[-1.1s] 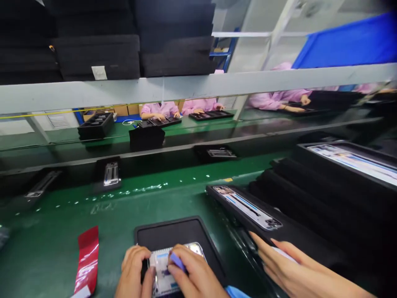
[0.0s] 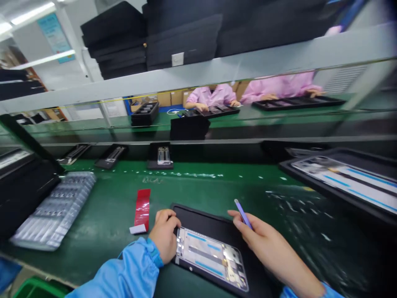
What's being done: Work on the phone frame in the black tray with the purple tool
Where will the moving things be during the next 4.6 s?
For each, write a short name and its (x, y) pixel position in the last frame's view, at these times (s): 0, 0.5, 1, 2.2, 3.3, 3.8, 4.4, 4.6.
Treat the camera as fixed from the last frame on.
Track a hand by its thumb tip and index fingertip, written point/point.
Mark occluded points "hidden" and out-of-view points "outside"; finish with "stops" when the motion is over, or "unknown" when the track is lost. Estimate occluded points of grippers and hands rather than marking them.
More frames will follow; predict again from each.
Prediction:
purple pry tool: hidden (227, 206) (210, 242) (234, 248) (212, 250) (202, 247) (201, 248) (200, 252)
left hand: (167, 239)/(181, 228) (162, 243)/(173, 231) (192, 263)/(191, 243) (215, 245)/(217, 239) (202, 266)/(200, 235) (201, 267)/(195, 232) stops

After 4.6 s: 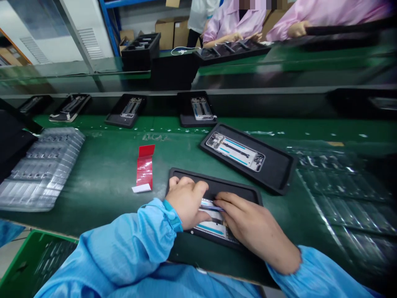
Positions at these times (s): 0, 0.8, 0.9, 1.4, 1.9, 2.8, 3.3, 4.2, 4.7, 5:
purple pry tool: (212, 208) (270, 192) (267, 196) (254, 207) (248, 208) (249, 210) (244, 204) (247, 209) stops
right hand: (224, 208)/(215, 202) (245, 198)/(235, 195) (246, 196)/(234, 194) (230, 202)/(226, 205) (226, 203)/(221, 205) (228, 203)/(222, 205) (225, 200)/(220, 202) (223, 204)/(221, 205) (227, 202)/(223, 204) (226, 202)/(222, 204)

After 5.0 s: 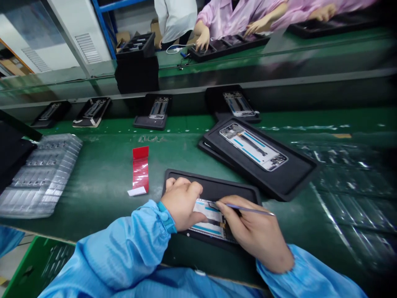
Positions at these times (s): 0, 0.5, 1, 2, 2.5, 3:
purple pry tool: (244, 209) (240, 206) (238, 208) (238, 210) (258, 161) (283, 101)
black tray with phone frame: (212, 210) (212, 210) (212, 210) (212, 210) (208, 207) (192, 132)
left hand: (207, 221)/(200, 196) (208, 221)/(201, 196) (208, 220)/(199, 197) (208, 222)/(199, 196) (176, 216)/(174, 197) (152, 138)/(137, 128)

